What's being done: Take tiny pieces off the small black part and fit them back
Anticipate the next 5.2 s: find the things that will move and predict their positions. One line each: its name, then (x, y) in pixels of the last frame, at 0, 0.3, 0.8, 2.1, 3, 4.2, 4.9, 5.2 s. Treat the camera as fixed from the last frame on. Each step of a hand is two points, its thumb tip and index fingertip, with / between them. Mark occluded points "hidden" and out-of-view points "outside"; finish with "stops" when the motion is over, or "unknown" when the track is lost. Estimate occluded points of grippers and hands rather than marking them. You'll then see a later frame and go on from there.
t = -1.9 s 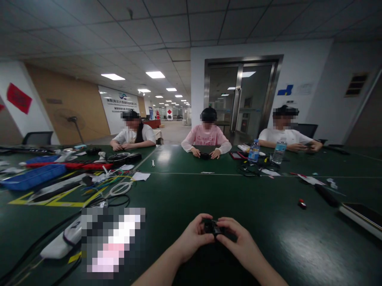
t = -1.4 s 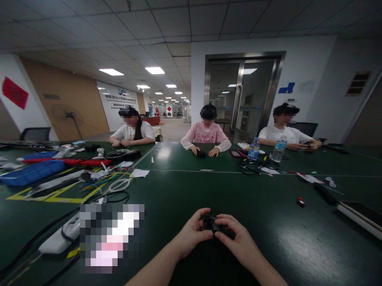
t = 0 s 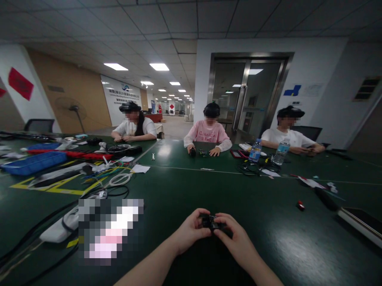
tiny dark square piece: (214, 225) (214, 224) (217, 222) (237, 208) (230, 210) (214, 225) (212, 228) (212, 227)
right hand: (217, 230)/(213, 223) (217, 229)/(213, 223) (219, 226)/(216, 220) (239, 211)/(239, 204) (232, 213)/(231, 206) (217, 232)/(213, 218) (216, 236)/(211, 221) (215, 236)/(211, 223)

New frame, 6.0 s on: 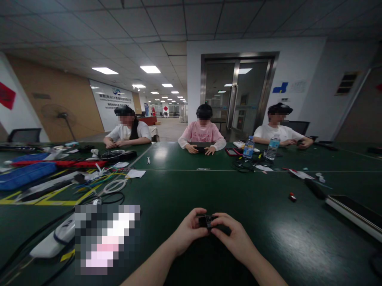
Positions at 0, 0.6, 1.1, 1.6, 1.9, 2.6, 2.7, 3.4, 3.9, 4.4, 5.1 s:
right hand: (214, 229)/(211, 226) (214, 229)/(210, 222) (213, 229)/(209, 222) (215, 222)/(211, 218) (216, 219)/(211, 219) (217, 219)/(211, 220) (217, 218)/(211, 220) (213, 231)/(210, 223) stops

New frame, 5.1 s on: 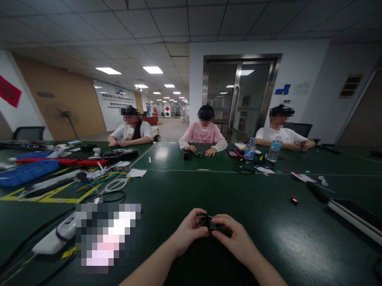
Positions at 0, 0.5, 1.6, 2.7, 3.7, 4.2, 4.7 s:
right hand: (215, 231)/(211, 223) (215, 231)/(212, 213) (214, 231)/(211, 217) (215, 232)/(210, 222) stops

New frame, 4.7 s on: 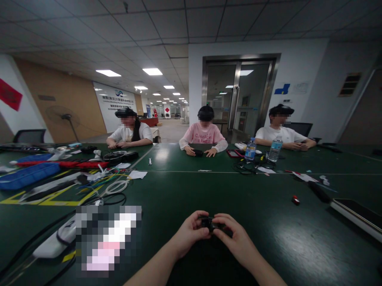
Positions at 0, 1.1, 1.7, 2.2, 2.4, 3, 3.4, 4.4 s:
tiny dark square piece: (212, 226) (238, 208) (241, 209) (241, 208) (239, 207) (232, 208) (211, 227) (213, 226)
right hand: (216, 229)/(211, 223) (240, 208)/(237, 203) (243, 207)/(241, 203) (243, 208)/(241, 203) (241, 207)/(240, 204) (235, 210)/(234, 205) (214, 231)/(212, 223) (217, 233)/(213, 218)

